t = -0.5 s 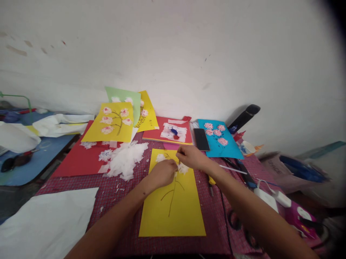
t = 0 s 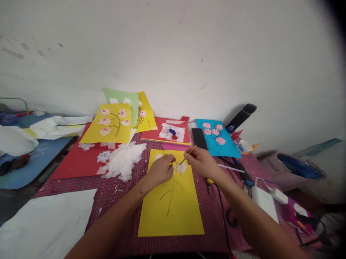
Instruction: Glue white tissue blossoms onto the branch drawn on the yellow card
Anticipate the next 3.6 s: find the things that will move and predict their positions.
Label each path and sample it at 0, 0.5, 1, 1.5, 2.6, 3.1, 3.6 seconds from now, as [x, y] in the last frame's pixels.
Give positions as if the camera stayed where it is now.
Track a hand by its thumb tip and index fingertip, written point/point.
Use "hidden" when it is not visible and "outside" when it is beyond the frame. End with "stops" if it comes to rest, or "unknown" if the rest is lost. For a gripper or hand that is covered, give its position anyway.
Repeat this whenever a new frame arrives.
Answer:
yellow hot glue gun: [209, 179] [209, 179] [209, 179] [209, 179] [204, 164] [210, 153] [186, 161]
pointed wooden stick: [186, 158] [201, 182] [196, 203] [189, 206] [186, 215] stops
small white tissue piece: hidden [176, 185] [168, 182] [174, 175] [177, 177] hidden hidden
left hand: [170, 166]/[175, 162] [173, 185]/[177, 188] [167, 182]/[164, 186] [169, 177]/[169, 178] [174, 178]/[175, 182] [175, 179]/[176, 183] unknown
right hand: [185, 154]/[186, 158] [201, 180]/[197, 181] [197, 210]/[189, 203] [197, 223]/[182, 211] [206, 173]/[207, 174] [206, 164]/[211, 169] [191, 169]/[194, 171]

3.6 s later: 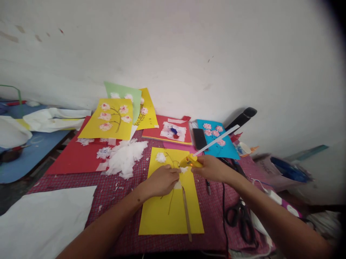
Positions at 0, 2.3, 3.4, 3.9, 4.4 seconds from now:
yellow hot glue gun: [190, 160] [189, 161] [193, 159] [215, 158] [204, 159]
right hand: [194, 169]/[196, 171] [192, 169]/[196, 171] [195, 168]/[198, 172] [211, 163]/[212, 170] [201, 165]/[203, 169]

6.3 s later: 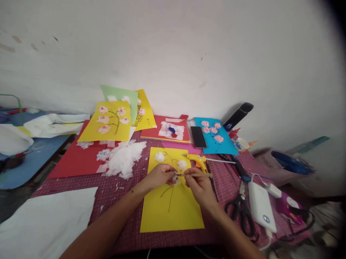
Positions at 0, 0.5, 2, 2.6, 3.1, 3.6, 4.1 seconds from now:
pointed wooden stick: [194, 175] [187, 163] [178, 156] [176, 156] [178, 156] [180, 154] [213, 215]
small white tissue piece: [175, 177] [175, 172] [177, 165] [177, 166] [178, 166] [181, 165] [181, 165]
left hand: [178, 174]/[177, 175] [174, 178]/[178, 175] [174, 165]/[175, 167] [172, 166]/[175, 164] [173, 166]/[176, 166] [172, 166]/[176, 165] [171, 159]/[176, 159]
right hand: [186, 175]/[185, 176] [183, 168]/[180, 168] [179, 161]/[175, 164] [178, 162]/[174, 164] [179, 160]/[176, 163] [179, 156]/[177, 160] [206, 213]/[203, 210]

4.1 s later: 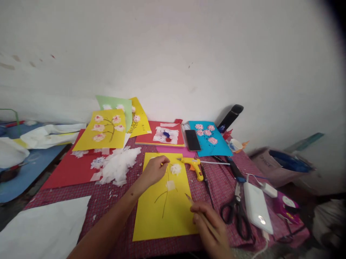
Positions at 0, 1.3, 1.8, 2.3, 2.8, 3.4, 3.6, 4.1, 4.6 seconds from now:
pointed wooden stick: [204, 218] [205, 228] [206, 228] [205, 229] [210, 219] [187, 160] stops
left hand: [165, 164]/[169, 164] [180, 183]/[181, 170] [183, 188]/[184, 177] [182, 183]/[184, 171] [166, 171]/[173, 166] [167, 166]/[172, 164] [168, 170]/[175, 165] stops
right hand: [198, 217]/[195, 214] [199, 221]/[196, 218] [199, 222]/[196, 218] [199, 222]/[195, 218] [202, 216]/[199, 209] [181, 158]/[179, 164] [179, 159]/[180, 167] [181, 160]/[180, 164] [182, 161]/[179, 165]

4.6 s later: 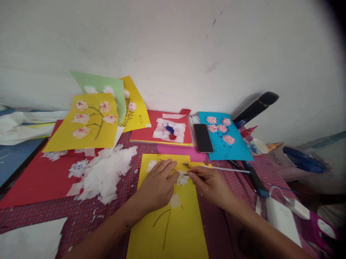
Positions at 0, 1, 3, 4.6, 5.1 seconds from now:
yellow hot glue gun: [198, 165] [198, 165] [213, 164] [221, 186] [219, 188]
pointed wooden stick: [199, 176] [200, 179] [207, 224] stops
left hand: [171, 183]/[179, 174] [171, 185]/[180, 176] [161, 193]/[169, 194] [159, 197]/[164, 194] [163, 195]/[166, 188]
right hand: [191, 173]/[187, 178] [190, 175]/[186, 178] [218, 183]/[217, 181] [214, 205]/[212, 199] [212, 206]/[218, 210]

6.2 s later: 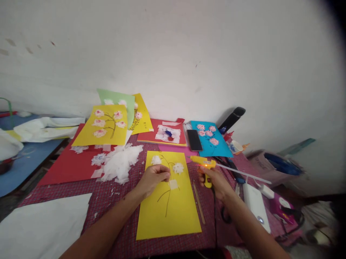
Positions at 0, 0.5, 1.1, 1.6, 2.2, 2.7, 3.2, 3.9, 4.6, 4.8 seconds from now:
yellow hot glue gun: [205, 164] [209, 166] [215, 169] [206, 165] [197, 160] [198, 164] stops
pointed wooden stick: [199, 202] [199, 202] [199, 202] [199, 202] [199, 202] [199, 202] [195, 193] [201, 196] [209, 199] [208, 194]
small white tissue square: [174, 185] [174, 185] [174, 185] [174, 185] [174, 185] [174, 185] [175, 185] [182, 185] [183, 193] [183, 195]
left hand: [170, 175]/[169, 173] [166, 173]/[166, 176] [201, 206]/[200, 207] [214, 185]/[210, 189] [194, 202]/[199, 194] [169, 185]/[171, 186] [170, 182]/[172, 182] [183, 184]/[177, 183] [183, 194]/[183, 186] [184, 196]/[182, 188]
right hand: [200, 169]/[201, 172] [202, 175]/[204, 176] [210, 173]/[207, 175] unknown

